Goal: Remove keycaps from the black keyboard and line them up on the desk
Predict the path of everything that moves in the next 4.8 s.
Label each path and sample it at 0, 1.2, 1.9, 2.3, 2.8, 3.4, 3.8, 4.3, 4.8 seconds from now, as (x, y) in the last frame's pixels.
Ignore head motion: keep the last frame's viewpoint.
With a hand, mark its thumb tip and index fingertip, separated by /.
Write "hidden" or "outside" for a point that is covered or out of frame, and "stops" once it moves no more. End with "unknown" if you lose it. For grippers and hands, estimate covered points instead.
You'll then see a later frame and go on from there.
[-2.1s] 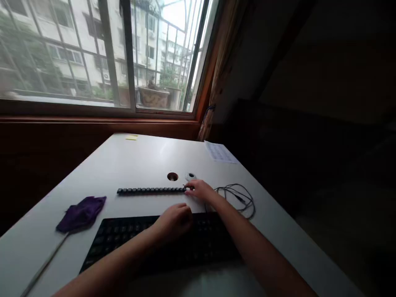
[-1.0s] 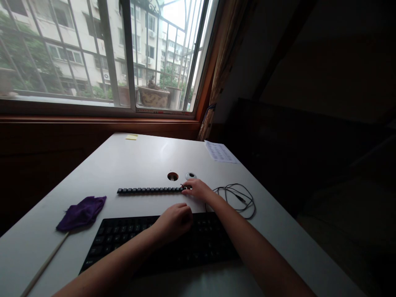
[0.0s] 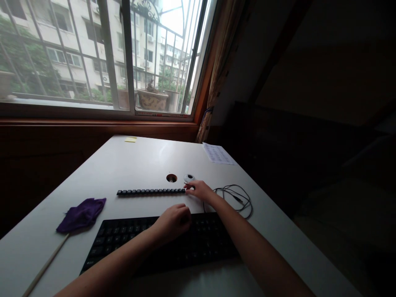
black binder clip keycap puller: hidden (220, 212) (219, 213) (190, 210) (116, 205) (114, 218) (112, 214) (111, 218) (116, 212)
left hand: (186, 223)/(189, 223) (184, 233)/(186, 237) (110, 219)/(110, 223) (110, 224)/(115, 224) (111, 224)/(111, 225) (108, 225)/(111, 224) (111, 223)/(109, 225) (108, 225)/(110, 225) (111, 223)/(110, 225)
right hand: (187, 191)/(184, 188) (224, 200)/(215, 204) (224, 202)/(217, 211) (186, 198)/(189, 207) (97, 220)/(112, 218) (101, 230)/(112, 224) (104, 221)/(113, 226) (100, 228)/(104, 224) (109, 215)/(114, 220)

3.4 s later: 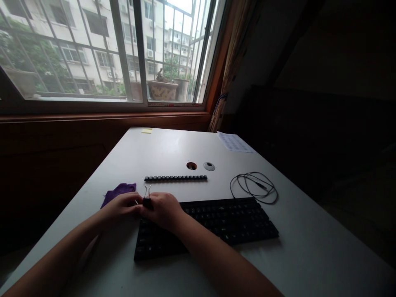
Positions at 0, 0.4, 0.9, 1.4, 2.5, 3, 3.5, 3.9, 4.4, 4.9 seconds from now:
black binder clip keycap puller: (147, 201) (147, 197) (145, 200) (149, 196) (156, 188) (156, 189) (159, 186) (170, 178) (170, 180) (157, 193)
black keycap: hidden hidden hidden hidden (142, 202) (141, 203) (142, 200) (142, 193) stops
left hand: (143, 207)/(144, 207) (145, 206)/(142, 208) (143, 207)/(142, 207) (145, 206)/(143, 208) (142, 195)/(147, 194) (141, 196)/(146, 190) (141, 197)/(142, 183) (142, 191)/(144, 190) (141, 189)/(141, 187) (142, 192)/(143, 188)
right hand: (138, 211)/(145, 207) (142, 203)/(149, 208) (138, 209)/(140, 206) (143, 198)/(147, 203) (147, 193)/(148, 197) (147, 193)/(145, 196) (150, 187)/(148, 192) (164, 176)/(159, 185) (165, 180)/(159, 183) (144, 199)/(146, 189)

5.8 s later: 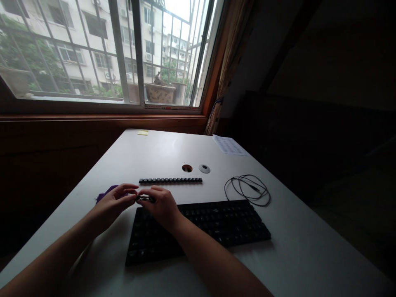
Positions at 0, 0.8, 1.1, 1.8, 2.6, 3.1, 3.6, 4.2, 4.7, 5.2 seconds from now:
black binder clip keycap puller: (151, 199) (151, 199) (151, 199) (152, 197) (155, 192) (163, 185) stops
black keycap: (136, 198) (137, 198) (136, 198) (138, 196) (139, 194) (136, 185) (137, 189) (138, 188) stops
right hand: (137, 202)/(136, 194) (138, 201)/(135, 193) (140, 202)/(134, 194) (140, 198)/(137, 191) (144, 192)/(141, 189) (154, 183)/(151, 184) stops

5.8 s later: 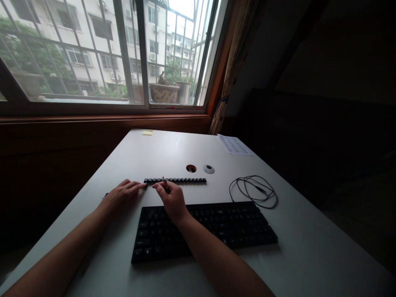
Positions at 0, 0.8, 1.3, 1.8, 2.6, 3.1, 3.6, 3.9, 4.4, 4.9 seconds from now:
black binder clip keycap puller: (166, 186) (166, 186) (166, 186) (166, 186) (170, 185) (163, 192) (154, 198) (154, 201) (156, 201) (159, 199)
left hand: (138, 192)/(147, 185) (136, 192)/(146, 184) (137, 192)/(147, 184) (137, 192)/(147, 185) (137, 191)/(140, 190) (143, 204)/(141, 207) (143, 205)/(141, 207) (143, 205)/(140, 207) (142, 204)/(149, 201) (141, 206)/(148, 208)
right hand: (158, 185)/(153, 186) (157, 185)/(153, 186) (157, 185)/(153, 186) (157, 185)/(153, 187) (163, 180)/(154, 188) (156, 187)/(154, 204) (146, 198)/(146, 206) (146, 200)/(151, 207) (150, 199)/(153, 206) (153, 197)/(155, 206)

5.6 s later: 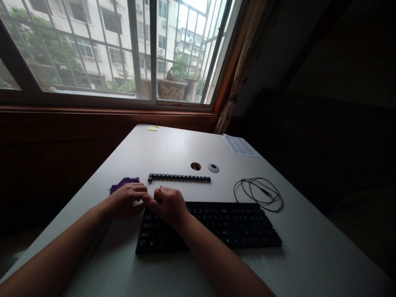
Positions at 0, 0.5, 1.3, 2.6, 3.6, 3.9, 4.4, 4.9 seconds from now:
black binder clip keycap puller: (158, 196) (161, 195) (170, 186) (166, 189) (159, 194) (158, 191) (159, 191) hidden
black keycap: hidden hidden (150, 203) (149, 188) (148, 190) (151, 188) (154, 190) (156, 192)
left hand: (148, 202)/(147, 204) (149, 204)/(146, 206) (151, 206)/(158, 198) (148, 190)/(151, 186) (146, 191)/(151, 190) (147, 189)/(152, 186) (148, 186)/(150, 186) (150, 195)/(158, 193)
right hand: (146, 198)/(154, 202) (152, 193)/(157, 204) (159, 183)/(161, 194) (170, 175)/(161, 184) (150, 193)/(146, 186) (154, 190)/(151, 185) (158, 195)/(156, 191) (167, 179)/(165, 180)

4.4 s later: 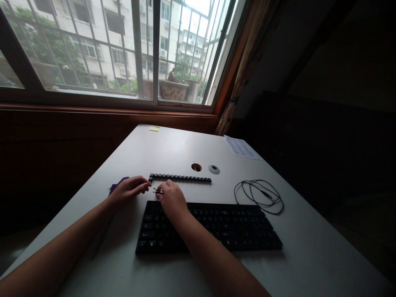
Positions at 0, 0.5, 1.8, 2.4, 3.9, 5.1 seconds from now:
black keycap: (154, 190) (157, 193) (155, 184) (155, 183) stops
left hand: (149, 185)/(151, 186) (151, 195)/(158, 194) (150, 190)/(156, 188) (150, 190)/(157, 187) (144, 183)/(145, 184) (147, 186)/(150, 186)
right hand: (159, 195)/(157, 191) (168, 179)/(166, 180) (168, 180)/(165, 181) (167, 181)/(164, 181) (156, 196)/(153, 186) (154, 197)/(152, 184)

